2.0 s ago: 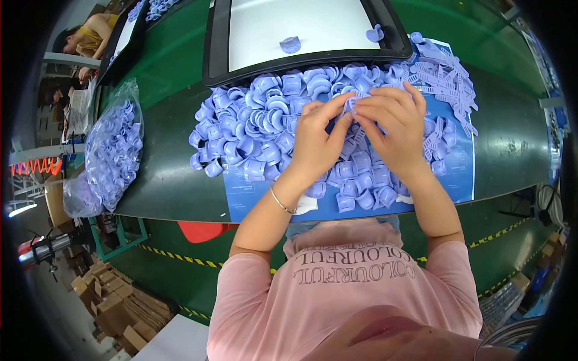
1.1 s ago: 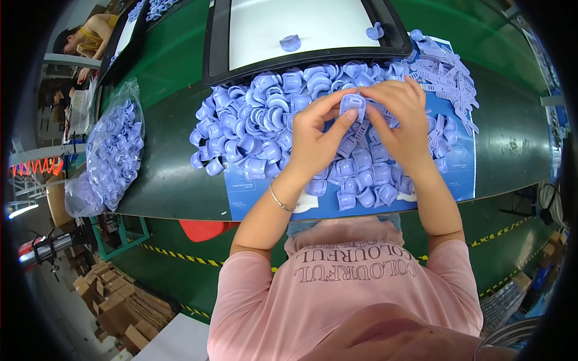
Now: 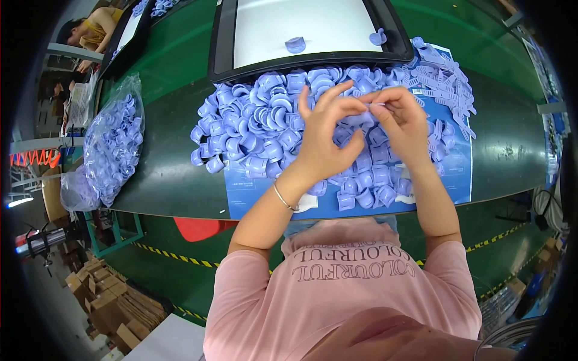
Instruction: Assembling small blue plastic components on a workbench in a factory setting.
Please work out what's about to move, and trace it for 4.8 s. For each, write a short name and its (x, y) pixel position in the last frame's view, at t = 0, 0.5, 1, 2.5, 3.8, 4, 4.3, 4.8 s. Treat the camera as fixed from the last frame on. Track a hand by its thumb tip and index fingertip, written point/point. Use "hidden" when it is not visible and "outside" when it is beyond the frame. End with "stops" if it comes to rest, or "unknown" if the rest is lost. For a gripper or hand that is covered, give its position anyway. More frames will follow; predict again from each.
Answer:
blue plastic cap with strap: (367, 115) (362, 114) (363, 115) (358, 113) (349, 21) hidden hidden hidden
slotted blue plastic strap: hidden hidden hidden hidden hidden (373, 106) (378, 110) (387, 130)
left hand: (359, 125)/(372, 115) (360, 120)/(350, 81) (360, 126)/(355, 80) (357, 117)/(347, 78) (341, 112)/(340, 91) (342, 115)/(340, 95) (336, 110)/(338, 93) (343, 110)/(344, 93)
right hand: (373, 110)/(374, 102) (369, 114)/(370, 110) (370, 110)/(372, 105) (369, 113)/(369, 105) (385, 95)/(370, 97) (377, 111)/(377, 92) (386, 107)/(381, 98) (385, 139)/(377, 119)

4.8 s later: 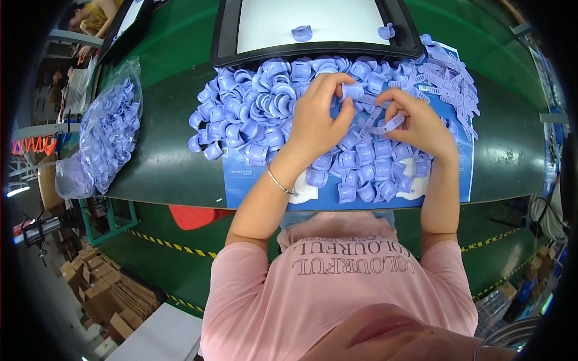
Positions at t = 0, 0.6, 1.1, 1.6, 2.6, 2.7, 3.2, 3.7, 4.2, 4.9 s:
curved blue plastic cap: (352, 91) (353, 98) (356, 97) (362, 101) (364, 102) (364, 102) (361, 100) (363, 102) (361, 102) (357, 96)
slotted blue plastic strap: (391, 125) (383, 97) (392, 100) (375, 120) (377, 113) (377, 113) (368, 111) (372, 112) (374, 112) (371, 118)
left hand: (348, 101)/(351, 84) (356, 102)/(351, 89) (360, 100)/(354, 88) (359, 109)/(359, 97) (360, 109)/(362, 97) (360, 109)/(363, 97) (359, 109)/(364, 95) (360, 109)/(364, 96) (361, 110)/(364, 95) (356, 106)/(355, 92)
right hand: (388, 134)/(382, 112) (376, 107)/(374, 88) (387, 99)/(379, 99) (368, 105)/(366, 121) (374, 97)/(373, 116) (374, 97)/(373, 116) (369, 101)/(367, 119) (371, 99)/(370, 120) (371, 97)/(368, 115) (369, 105)/(366, 106)

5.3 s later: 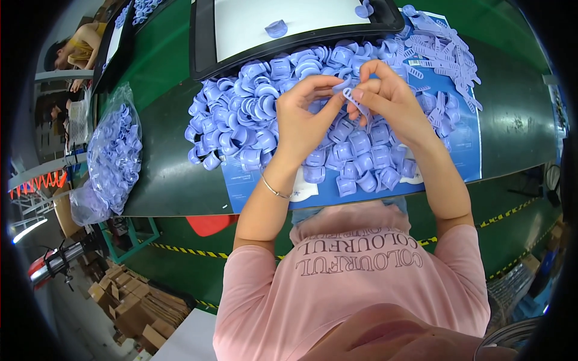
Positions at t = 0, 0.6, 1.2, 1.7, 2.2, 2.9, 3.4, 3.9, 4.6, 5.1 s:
curved blue plastic cap: (342, 87) (347, 89) (347, 91) (352, 89) (352, 88) (352, 85) (351, 83) (345, 87) (351, 90) (355, 92)
slotted blue plastic strap: (357, 103) (362, 97) (353, 95) hidden hidden hidden hidden (361, 93) (370, 81) (364, 82)
left hand: (343, 96)/(340, 81) (347, 97)/(343, 84) (344, 95)/(332, 68) (347, 91)/(337, 74) (351, 95)/(353, 90) (357, 103)/(352, 73) (352, 98)/(348, 66) (356, 104)/(347, 74) (362, 108)/(353, 77) (359, 106)/(356, 80)
right hand: (356, 90)/(359, 81) (362, 85)/(366, 77) (356, 94)/(360, 86) (360, 91)/(351, 75) (361, 96)/(359, 90) (359, 93)/(362, 90) (361, 83)/(364, 79) (360, 96)/(362, 88) (375, 74)/(379, 72) (363, 82)/(366, 77)

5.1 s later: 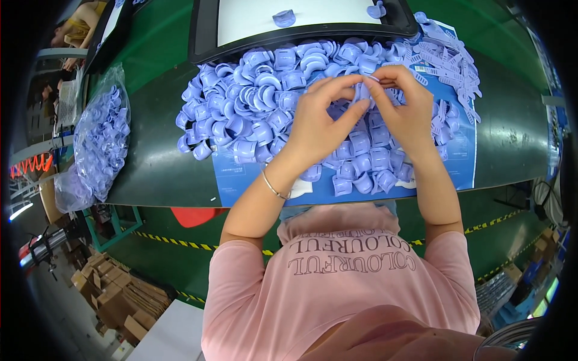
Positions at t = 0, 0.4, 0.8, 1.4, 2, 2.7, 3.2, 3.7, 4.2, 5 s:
curved blue plastic cap: (360, 92) (359, 90) (351, 83) (351, 81) (350, 81) (354, 86) (370, 100) (360, 92) (365, 99) (355, 89)
slotted blue plastic strap: (370, 83) (368, 72) (356, 79) (354, 78) (353, 78) (366, 80) (376, 82) (361, 86) (369, 85) (356, 85)
left hand: (363, 107)/(362, 79) (359, 101)/(361, 80) (350, 96)/(352, 74) (348, 92)/(351, 70) (350, 92)/(351, 69) (358, 96)/(356, 71) (364, 106)/(373, 92) (353, 91)/(335, 52) (359, 102)/(345, 56) (357, 101)/(348, 60)
right hand: (369, 83)/(373, 78) (374, 79)/(383, 70) (365, 92)/(365, 83) (364, 93)/(362, 85) (365, 90)/(363, 80) (371, 85)/(368, 74) (377, 81)/(374, 72) (369, 89)/(373, 83) (373, 87)/(374, 81) (367, 86)/(368, 83)

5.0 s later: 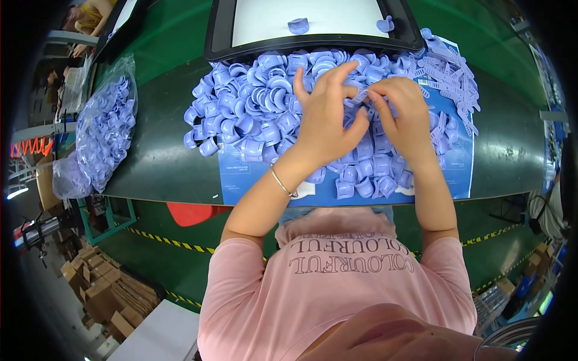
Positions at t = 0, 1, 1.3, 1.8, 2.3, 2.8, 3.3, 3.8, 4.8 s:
slotted blue plastic strap: hidden hidden hidden hidden hidden (372, 84) (377, 68) (364, 77) (370, 95)
left hand: (364, 109)/(359, 69) (359, 96)/(335, 50) (346, 108)/(352, 91) (331, 84)/(322, 51) (338, 101)/(342, 84) (341, 95)/(347, 81) (344, 87)/(339, 57) (347, 84)/(343, 72) (351, 89)/(343, 85)
right hand: (374, 95)/(375, 93) (368, 101)/(369, 90) (361, 116)/(363, 108) (366, 107)/(356, 81) (378, 107)/(376, 85) (387, 93)/(383, 82) (385, 83)/(386, 63) (371, 93)/(366, 79) (367, 103)/(377, 92)

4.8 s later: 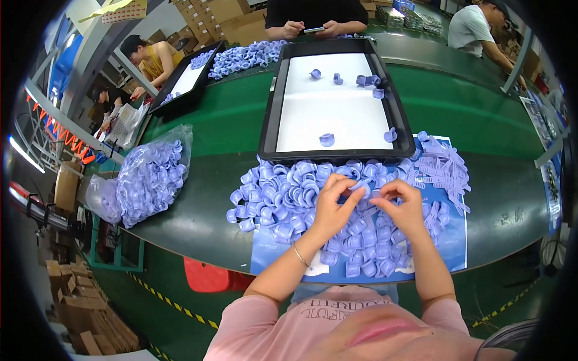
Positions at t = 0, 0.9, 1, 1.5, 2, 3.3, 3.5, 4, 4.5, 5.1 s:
slotted blue plastic strap: (377, 195) (376, 201) (377, 200) (376, 197) (374, 204) (368, 202) (367, 202) hidden hidden hidden
left hand: (362, 191)/(357, 188) (368, 202)/(366, 191) (365, 199)/(364, 189) (362, 193)/(362, 180) (367, 203)/(368, 189) (366, 199)/(365, 197) (360, 193)/(358, 192) (365, 195)/(360, 183) (361, 203)/(361, 183) (353, 206)/(357, 182)
right hand: (374, 202)/(381, 193) (378, 195)/(377, 204) (379, 195)/(378, 203) (379, 194)/(377, 200) (376, 199)/(374, 205) (368, 201)/(372, 191) (367, 206)/(370, 198) (374, 200)/(371, 193) (369, 203)/(370, 199) (361, 203)/(363, 197)

